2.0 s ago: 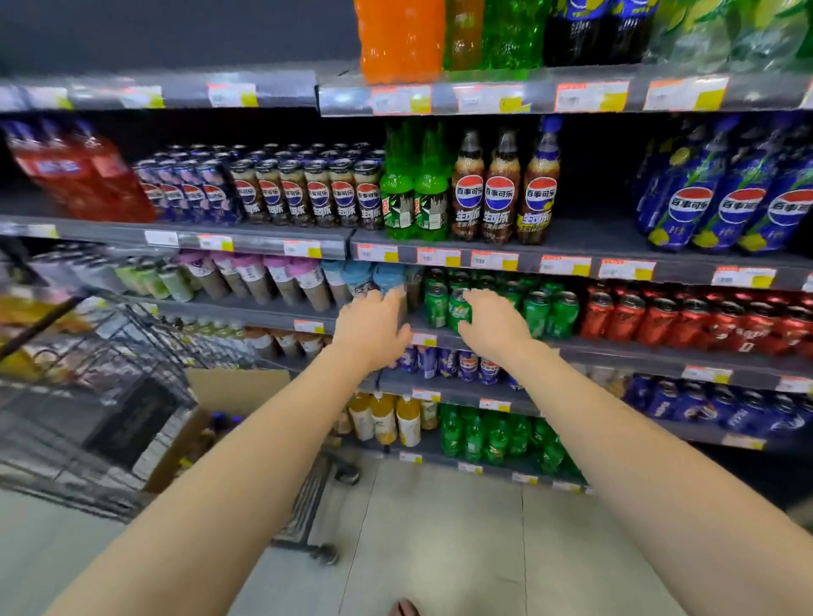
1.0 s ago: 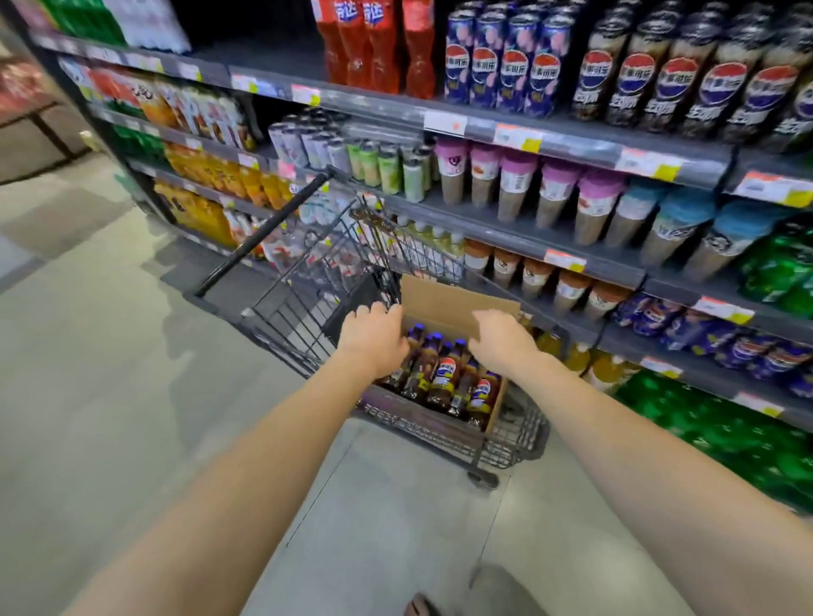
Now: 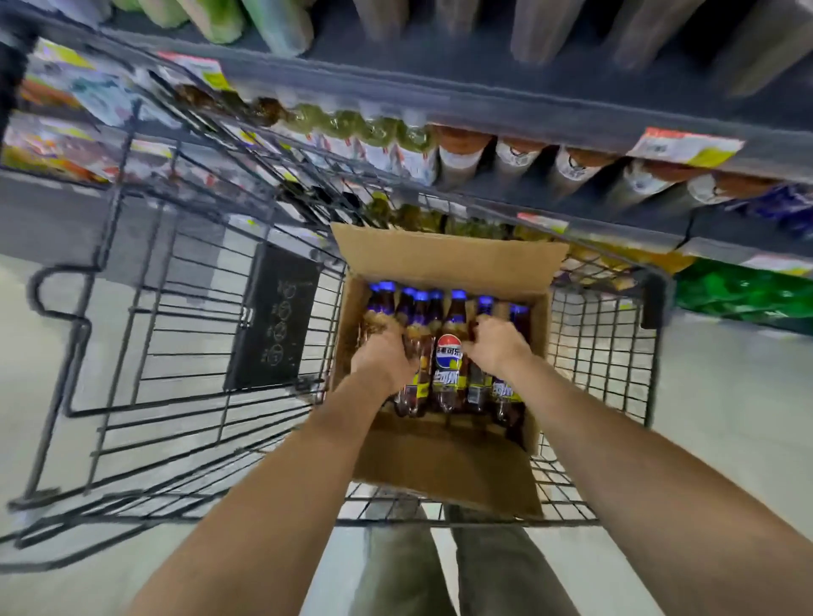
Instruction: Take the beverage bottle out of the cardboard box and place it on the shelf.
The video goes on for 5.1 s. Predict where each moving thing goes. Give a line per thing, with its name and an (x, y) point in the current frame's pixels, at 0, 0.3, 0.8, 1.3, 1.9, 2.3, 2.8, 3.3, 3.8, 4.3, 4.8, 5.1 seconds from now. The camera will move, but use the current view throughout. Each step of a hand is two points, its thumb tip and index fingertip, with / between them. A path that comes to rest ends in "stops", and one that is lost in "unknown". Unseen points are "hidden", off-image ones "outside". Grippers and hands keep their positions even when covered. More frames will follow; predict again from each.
Pepsi bottle with blue cap: (450, 356) (450, 356) (454, 354) (465, 352) (724, 377) hidden hidden hidden hidden hidden hidden hidden
Pepsi bottle with blue cap: (415, 357) (415, 357) (422, 356) (420, 339) (573, 290) hidden hidden hidden hidden hidden hidden hidden
left hand: (418, 351)/(396, 338) (435, 361)/(403, 314) (437, 370)/(410, 328) (440, 364)/(419, 307) (617, 375)/(609, 192) unknown
right hand: (457, 343)/(477, 335) (430, 351)/(471, 335) (438, 359)/(469, 327) (445, 365)/(480, 321) (652, 382)/(791, 294) unknown

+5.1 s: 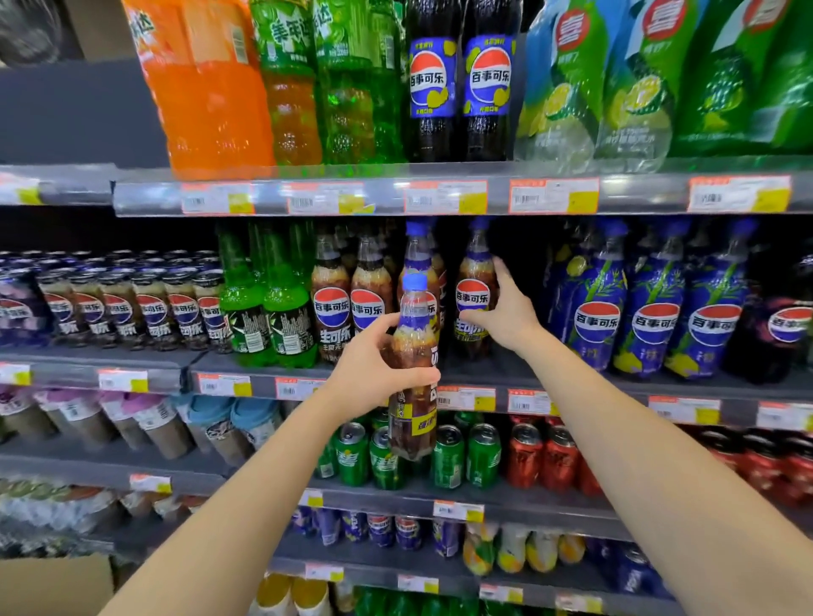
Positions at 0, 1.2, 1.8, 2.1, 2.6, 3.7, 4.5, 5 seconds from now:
Pepsi bottle with blue cap: (475, 292) (465, 271) (465, 262) (465, 262) hidden hidden hidden hidden
Pepsi bottle with blue cap: (414, 368) (412, 362) (457, 340) (475, 325) (475, 295) (467, 280) stops
left hand: (438, 376)/(419, 319) (436, 367)/(420, 311) (478, 337)/(451, 295) (485, 315)/(460, 284) (445, 309)/(431, 285) (426, 340)/(420, 318) (432, 351)/(430, 332) (407, 381)/(396, 359)
right hand: (459, 316)/(494, 260) (455, 287)/(483, 256) (474, 371)/(453, 326) (467, 349)/(476, 310) (461, 315)/(487, 273) (452, 297)/(482, 259) (466, 337)/(479, 315) (455, 368)/(451, 341)

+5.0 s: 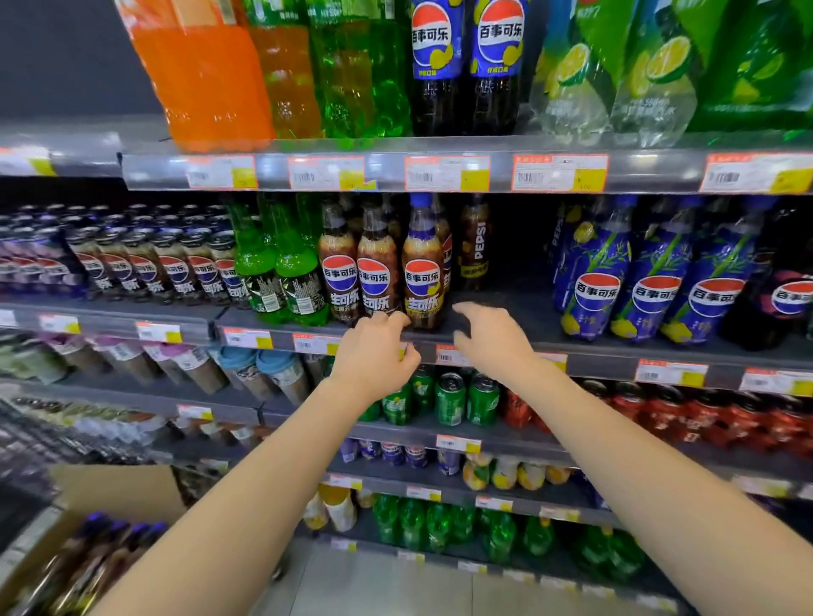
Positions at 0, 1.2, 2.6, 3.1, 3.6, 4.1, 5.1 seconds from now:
Pepsi bottle with blue cap: hidden (147, 588) (147, 588) (147, 583) (115, 549) (71, 481) (123, 564)
Pepsi bottle with blue cap: hidden hidden (49, 560) (62, 568) (53, 540) (27, 466) (76, 483)
left hand: (412, 344)/(403, 322) outside (54, 555)/(55, 539) (77, 567)/(71, 542) (59, 550)/(71, 512) (28, 480)/(59, 437) (106, 502)/(122, 390)
right hand: (457, 332)/(455, 304) (69, 521)/(86, 490) (121, 553)/(141, 551) (128, 578)/(172, 563) (100, 554)/(145, 526) (61, 489)/(123, 459) (145, 531)/(230, 446)

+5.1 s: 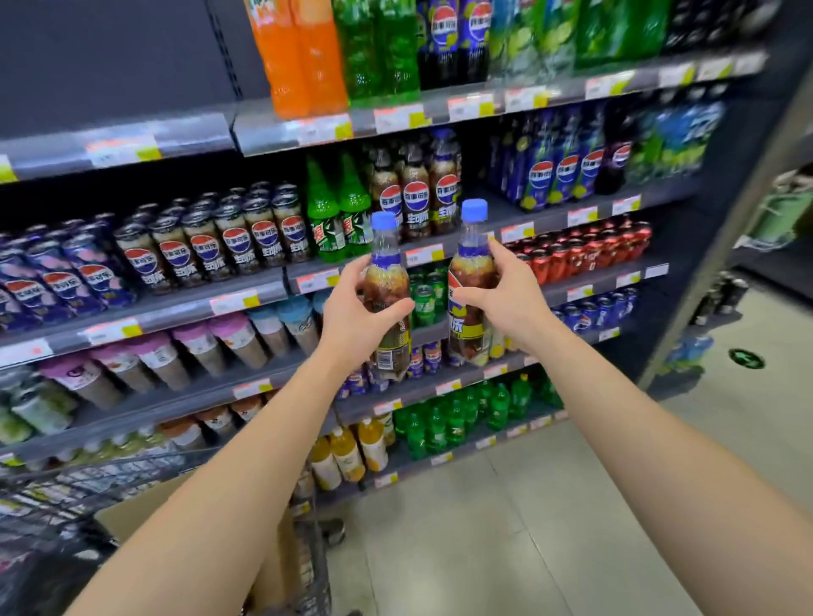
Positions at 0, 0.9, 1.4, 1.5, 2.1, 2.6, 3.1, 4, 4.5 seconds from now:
Pepsi bottle with blue cap: (471, 285) (489, 206) (473, 183) (470, 180) (459, 181) (452, 181) (448, 173) stops
Pepsi bottle with blue cap: (387, 298) (448, 221) (452, 214) (456, 210) (463, 211) (467, 212) (477, 199) (476, 176) (474, 177)
left hand: (412, 299)/(372, 254) (460, 219)/(430, 192) (460, 215)/(428, 192) (463, 213)/(433, 189) (468, 216)/(438, 191) (467, 220)/(447, 193) (484, 202)/(453, 179) (458, 204)/(440, 181) (454, 214)/(436, 191)
right hand: (451, 291)/(471, 241) (479, 203)/(478, 178) (466, 175)/(469, 150) (464, 174)/(468, 151) (456, 179)/(464, 151) (450, 177)/(463, 148) (481, 204)/(466, 192) (465, 190)/(472, 160) (463, 193)/(473, 166)

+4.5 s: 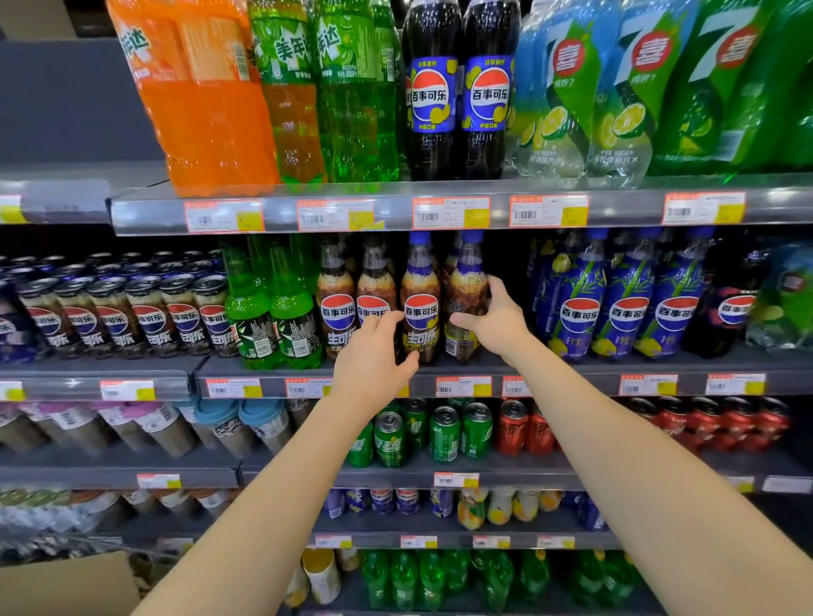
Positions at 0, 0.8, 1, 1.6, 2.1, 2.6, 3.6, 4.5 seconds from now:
left hand: (416, 349)/(400, 309) (412, 362)/(400, 319) (399, 369)/(384, 327) (284, 546)/(264, 485) outside outside outside outside
right hand: (451, 315)/(479, 278) (455, 329)/(492, 300) (460, 351)/(480, 333) (359, 510)/(355, 454) outside/(65, 615) outside outside outside

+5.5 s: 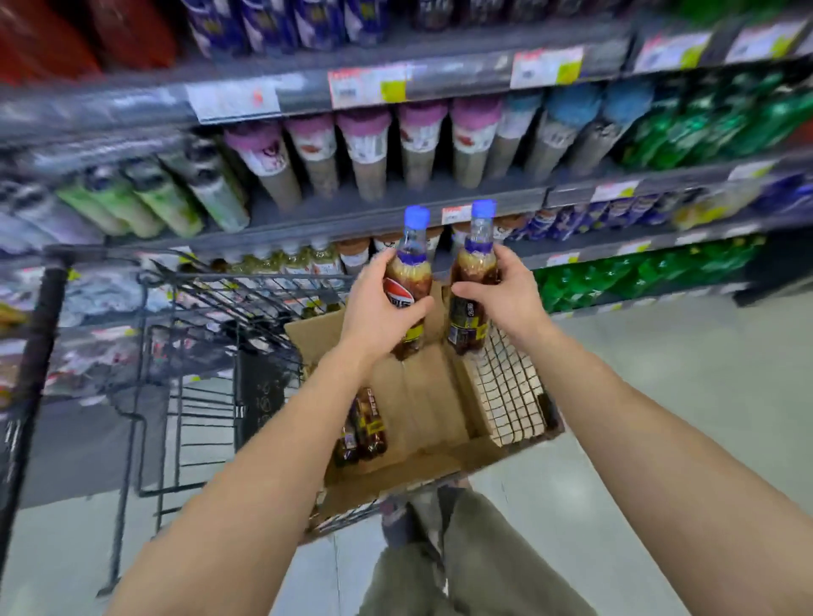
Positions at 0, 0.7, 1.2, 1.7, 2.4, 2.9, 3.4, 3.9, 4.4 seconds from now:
Pepsi bottle with blue cap: (473, 279) outside outside outside outside outside outside outside outside
Pepsi bottle with blue cap: (408, 285) outside outside outside outside outside outside outside outside
left hand: (437, 302)/(399, 251) outside outside outside outside outside outside outside outside
right hand: (452, 293)/(474, 254) outside outside outside outside outside outside outside outside

